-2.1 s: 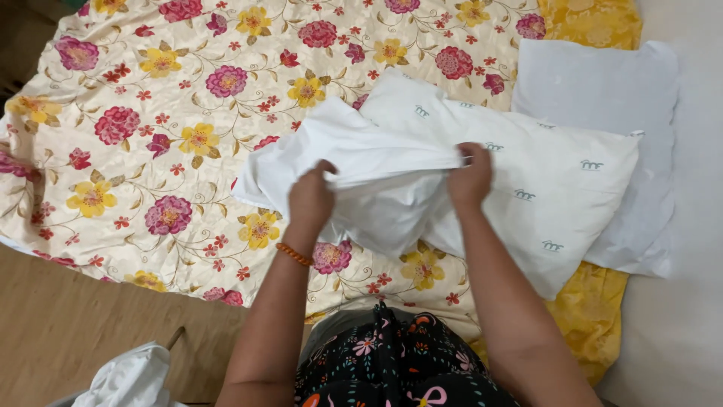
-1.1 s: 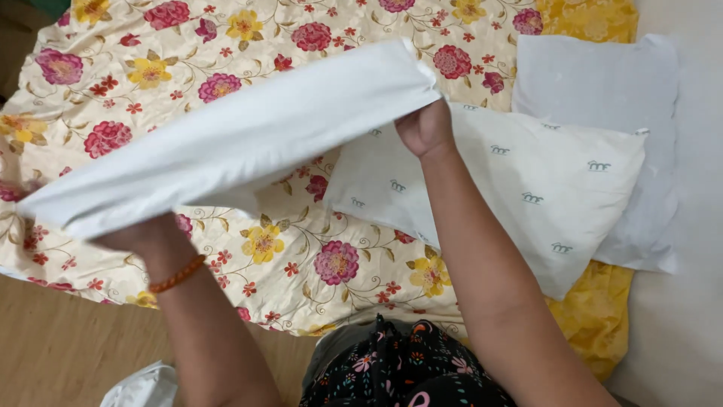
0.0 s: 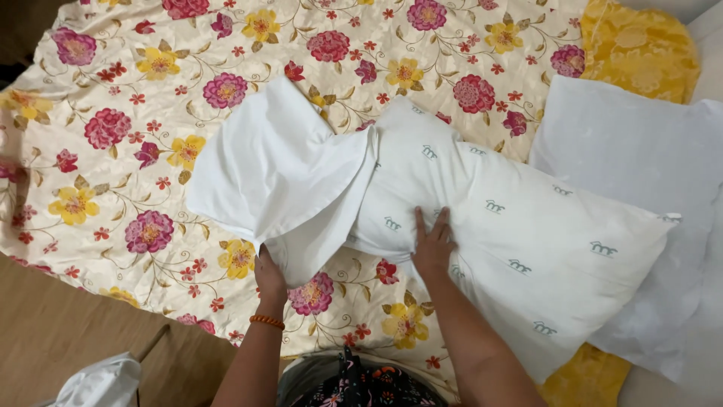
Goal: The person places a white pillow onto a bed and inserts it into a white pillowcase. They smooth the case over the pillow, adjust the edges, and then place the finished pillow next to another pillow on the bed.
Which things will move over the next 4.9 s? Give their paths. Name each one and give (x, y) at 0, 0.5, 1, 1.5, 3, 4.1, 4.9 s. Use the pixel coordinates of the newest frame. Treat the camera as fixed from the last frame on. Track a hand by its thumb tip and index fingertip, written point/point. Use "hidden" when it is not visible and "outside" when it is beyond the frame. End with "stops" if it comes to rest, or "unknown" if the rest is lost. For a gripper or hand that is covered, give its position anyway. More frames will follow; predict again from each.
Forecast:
plain white pillowcase: (282, 175) (271, 174) (261, 175) (272, 178) (274, 177) (294, 221) (274, 206)
white pillow with green logos: (497, 226) (513, 242) (466, 271) (459, 283) (469, 287) (475, 278) (458, 248)
left hand: (261, 246)/(268, 244) (233, 227)/(258, 220) (292, 238)/(298, 229) (300, 263)/(306, 268) (302, 192)/(316, 209) (359, 313)/(353, 282) (319, 322)/(298, 300)
right hand: (410, 255)/(421, 209) (485, 235)/(484, 216) (433, 299)/(430, 279) (343, 338)/(351, 281) (409, 309)/(392, 292) (373, 249)/(376, 231) (377, 282)/(362, 255)

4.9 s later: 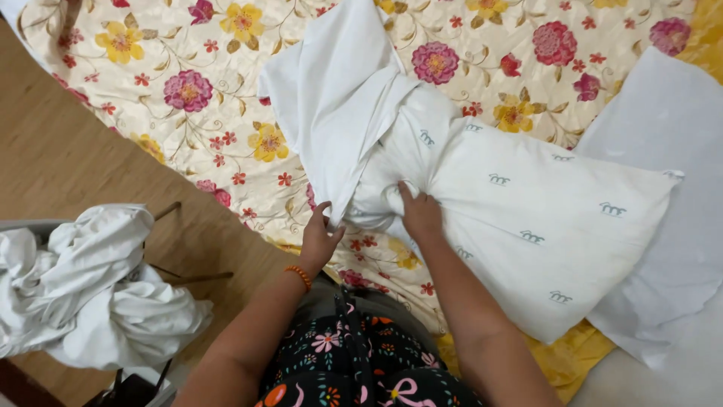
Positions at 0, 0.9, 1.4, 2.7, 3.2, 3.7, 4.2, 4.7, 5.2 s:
plain white pillowcase: (333, 102) (386, 101) (352, 81) (347, 101) (345, 96) (358, 146) (340, 116) (324, 118) (314, 118)
white pillow with green logos: (497, 203) (487, 206) (449, 204) (455, 231) (440, 221) (429, 245) (416, 237) (415, 238) (404, 236)
left hand: (345, 229)/(330, 204) (434, 216)/(423, 215) (340, 167)/(326, 154) (396, 166)/(389, 137) (378, 156)/(368, 136) (435, 224)/(439, 215) (432, 164)/(440, 128) (376, 178)/(374, 176) (368, 157)/(366, 133)
right hand: (408, 213)/(401, 181) (481, 174)/(484, 167) (381, 204)/(383, 165) (447, 175)/(459, 157) (441, 178)/(469, 165) (420, 228)/(426, 220) (400, 225)/(416, 196) (431, 191)/(453, 161) (397, 232)/(400, 209)

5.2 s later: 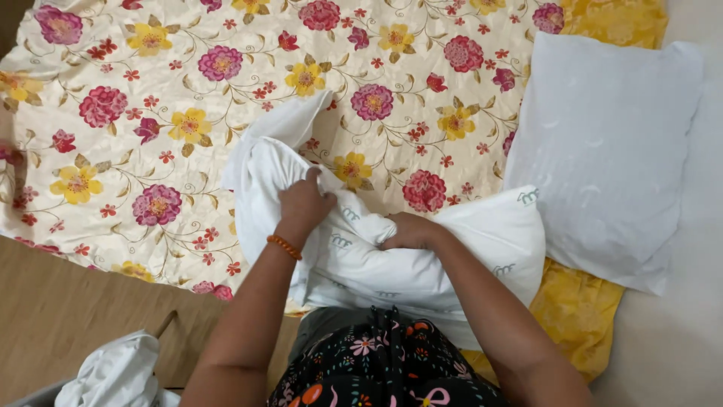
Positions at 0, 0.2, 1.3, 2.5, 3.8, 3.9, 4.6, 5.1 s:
plain white pillowcase: (267, 181) (267, 175) (302, 174) (312, 132) (318, 169) (316, 169) (320, 68) (326, 114)
white pillow with green logos: (390, 254) (394, 244) (395, 230) (417, 187) (424, 191) (417, 191) (426, 179) (416, 190)
left hand: (329, 197)/(319, 176) (321, 174)/(316, 174) (402, 203)/(406, 190) (345, 204)/(330, 180) (349, 265)/(328, 249) (355, 259)/(327, 241) (419, 125)/(407, 125) (384, 205)/(391, 191)
right hand: (382, 253)/(376, 232) (389, 240)/(383, 220) (396, 206)/(399, 170) (413, 269)/(430, 231) (444, 258)/(428, 228) (449, 247)/(433, 221) (510, 208)/(504, 180) (508, 219)/(508, 203)

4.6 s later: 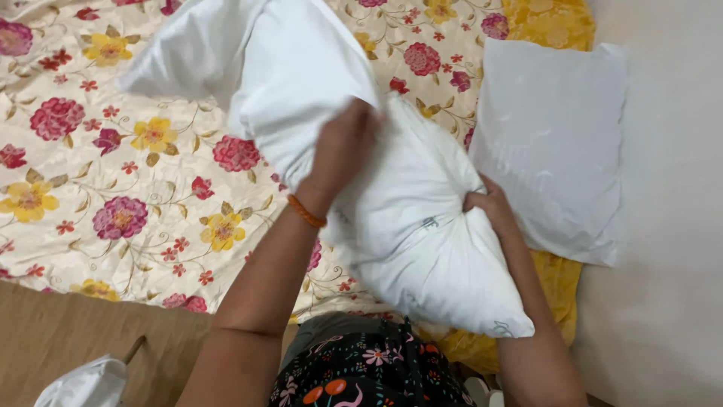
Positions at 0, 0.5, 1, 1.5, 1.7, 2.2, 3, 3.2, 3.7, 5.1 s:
plain white pillowcase: (277, 74) (288, 122) (296, 126) (308, 129) (316, 137) (292, 127) (280, 123) (280, 124) (291, 153) (298, 144)
white pillow with green logos: (390, 181) (381, 193) (377, 194) (383, 197) (390, 202) (375, 193) (375, 181) (376, 180) (358, 195) (367, 189)
left hand: (376, 126)/(365, 126) (351, 209)/(357, 195) (308, 204)/(301, 187) (322, 215)/(327, 203) (355, 229)/(359, 218) (300, 191)/(289, 181) (344, 190)/(337, 189) (332, 185)/(327, 187) (328, 256)/(326, 251) (335, 235)/(334, 236)
right hand: (468, 204)/(461, 179) (469, 216)/(467, 201) (370, 249)/(380, 213) (391, 239)/(384, 219) (397, 219)/(392, 199) (399, 190)/(395, 175) (423, 171)/(425, 160) (424, 159)/(427, 140) (383, 253)/(378, 235) (392, 266)/(378, 236)

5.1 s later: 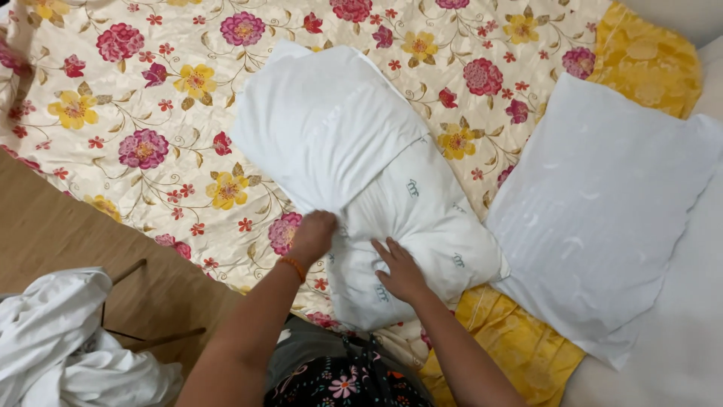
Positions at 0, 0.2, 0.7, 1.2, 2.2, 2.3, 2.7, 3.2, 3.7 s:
plain white pillowcase: (325, 127) (329, 131) (331, 138) (339, 127) (319, 127) (317, 129) (313, 126) (309, 127) (337, 152)
white pillow with green logos: (378, 192) (382, 192) (386, 200) (387, 201) (369, 206) (366, 208) (353, 203) (353, 212) (368, 213)
left hand: (333, 227)/(332, 227) (349, 237)/(346, 237) (348, 234)/(346, 229) (367, 212)/(372, 200) (353, 166)/(359, 144) (362, 164)/(365, 156) (362, 192)/(361, 182) (377, 154)/(380, 149) (406, 236)/(407, 231)
right hand: (378, 275)/(374, 241) (379, 273)/(378, 240) (415, 233)/(413, 221) (401, 201)/(410, 184) (381, 224)/(392, 206) (377, 226)/(390, 207) (356, 219)/(372, 201) (340, 231)/(357, 208) (375, 245)/(386, 231)

